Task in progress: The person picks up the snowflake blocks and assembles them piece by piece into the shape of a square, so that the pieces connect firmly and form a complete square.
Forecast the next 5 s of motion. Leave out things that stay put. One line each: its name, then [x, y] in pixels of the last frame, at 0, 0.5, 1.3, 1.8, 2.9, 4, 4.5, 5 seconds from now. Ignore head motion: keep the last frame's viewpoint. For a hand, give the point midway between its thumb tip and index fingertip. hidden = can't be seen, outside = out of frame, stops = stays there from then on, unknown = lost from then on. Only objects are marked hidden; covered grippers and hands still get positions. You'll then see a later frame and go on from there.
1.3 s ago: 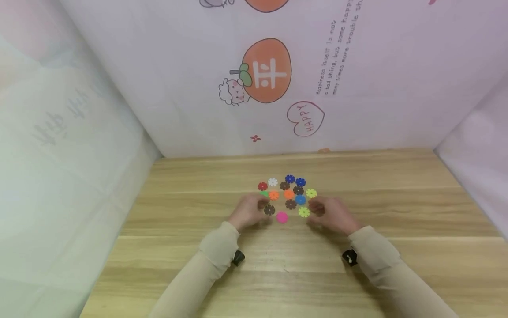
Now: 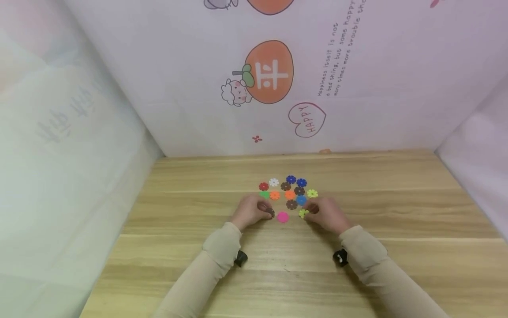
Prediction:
yellow snowflake block: [304, 213] [301, 206] [291, 206] [287, 208] [280, 211] stops
right hand: [308, 215] [307, 206] [296, 208] [292, 211] [291, 213] [285, 220] [296, 212] [297, 209]

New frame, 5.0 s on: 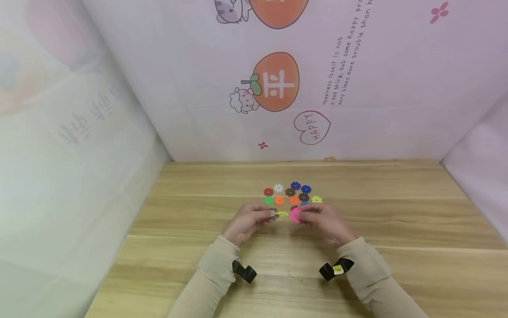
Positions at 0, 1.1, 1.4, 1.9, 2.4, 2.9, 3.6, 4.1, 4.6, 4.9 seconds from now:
pink snowflake block: [295, 216] [293, 219] [293, 218] [288, 211] stops
orange snowflake block: [321, 207] [321, 207] [321, 207] [321, 207] [321, 207] [323, 207] [325, 208] [313, 209] [302, 210] [299, 210]
right hand: [301, 213] [297, 217] [297, 216] [318, 208] [329, 207] [327, 207] [327, 210] [315, 211] [306, 213] [302, 214]

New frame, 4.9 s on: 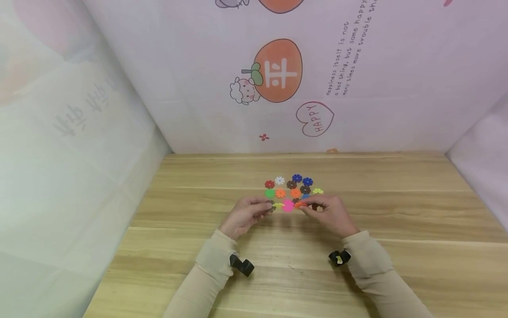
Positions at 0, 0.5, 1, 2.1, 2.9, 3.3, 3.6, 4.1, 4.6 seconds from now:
brown snowflake block: [271, 207] [270, 208] [269, 208] [267, 209] [269, 211] [270, 213] [272, 215] [270, 217] [271, 219]
pink snowflake block: [288, 206] [289, 208] [288, 209] [281, 200] [277, 195] [277, 196] [280, 200] [279, 202] [281, 205]
brown snowflake block: [296, 201] [296, 201] [296, 201] [296, 201] [296, 201] [296, 201] [297, 209] [298, 218] [300, 213]
left hand: [276, 205] [276, 206] [275, 207] [272, 209] [273, 211] [273, 213] [276, 216] [275, 217] [275, 220]

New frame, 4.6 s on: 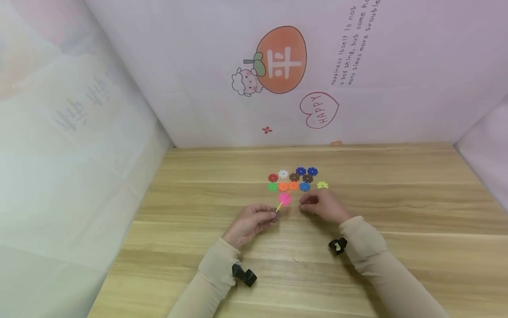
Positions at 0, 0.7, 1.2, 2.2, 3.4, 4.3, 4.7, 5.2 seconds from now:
brown snowflake block: [275, 214] [276, 217] [276, 217] [286, 240] [279, 245] [278, 241] [279, 235] [279, 234]
yellow snowflake block: [279, 207] [282, 210] [282, 212] [289, 231] [280, 236] [278, 234] [280, 226] [280, 225]
pink snowflake block: [285, 200] [288, 203] [290, 206] [291, 221] [280, 227] [279, 224] [280, 217] [280, 216]
orange snowflake block: hidden [296, 196] [298, 199] [294, 213] [281, 217] [280, 214] [280, 208] [281, 208]
brown snowflake block: [305, 208] [304, 190] [305, 192] [294, 204] [281, 208] [279, 205] [280, 199] [281, 199]
yellow snowflake block: [322, 185] [322, 185] [322, 185] [322, 185] hidden [321, 186] [321, 190] [301, 195]
left hand: [279, 214] [281, 216] [282, 216] [290, 234] [286, 209] [284, 205] [285, 199] [287, 197]
right hand: [305, 206] [307, 188] [307, 191] [298, 203] [320, 189] [325, 185] [323, 191] [307, 196]

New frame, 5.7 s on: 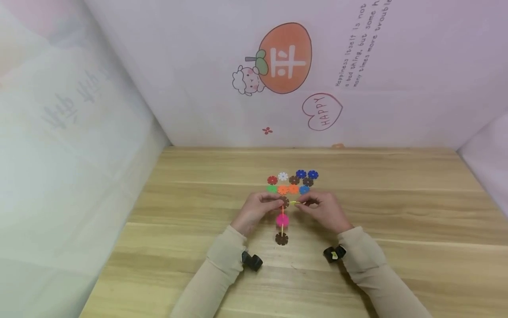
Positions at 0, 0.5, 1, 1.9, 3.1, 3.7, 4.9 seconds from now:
yellow snowflake block: [294, 202] [291, 202] [291, 203] [284, 200] [286, 201] [286, 202] [288, 205]
light blue snowflake block: [304, 189] [304, 189] [304, 189] [304, 189] [304, 187] [307, 198] [298, 205]
right hand: [302, 206] [300, 206] [297, 207] [324, 192] [309, 189] [312, 197] [302, 204]

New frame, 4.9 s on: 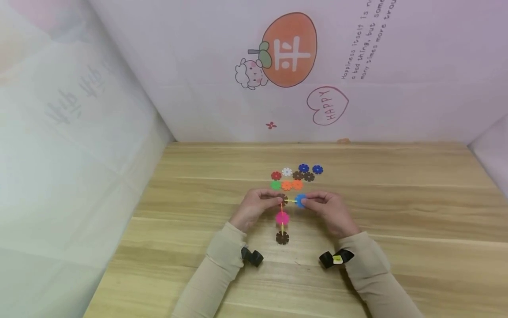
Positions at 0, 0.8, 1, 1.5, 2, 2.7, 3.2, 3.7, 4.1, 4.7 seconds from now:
brown snowflake block: [283, 238] [286, 249] [289, 252] [304, 248] [307, 239] [308, 240] [310, 239] [311, 243] [310, 246] [307, 249]
yellow snowflake block: [283, 228] [284, 238] [285, 242] [296, 241] [298, 236] [299, 235] [300, 235] [301, 238] [301, 240] [298, 243]
pink snowflake block: [283, 218] [282, 228] [282, 232] [289, 233] [290, 231] [289, 230] [291, 229] [292, 233] [292, 234] [289, 237]
orange snowflake block: [282, 208] [279, 218] [278, 224] [281, 229] [281, 227] [281, 226] [282, 226] [283, 229] stops
brown snowflake block: [283, 201] [280, 209] [275, 216] [275, 224] [273, 224] [272, 222] [274, 223] [274, 226] stops
yellow snowflake block: [291, 201] [287, 208] [282, 211] [279, 215] [277, 214] [276, 214] [278, 214] [278, 217] stops
light blue snowflake block: [302, 201] [295, 204] [290, 205] [283, 208] [279, 205] [280, 206] [282, 206] [282, 208] stops
orange snowflake block: [298, 185] [298, 185] [298, 185] [298, 185] [298, 185] [297, 186] [297, 193] [291, 198] [288, 199] [286, 202]
right hand: [306, 201] [301, 202] [298, 204] [299, 199] [306, 188] [301, 188] [302, 193] [296, 198] [293, 201] [292, 203]

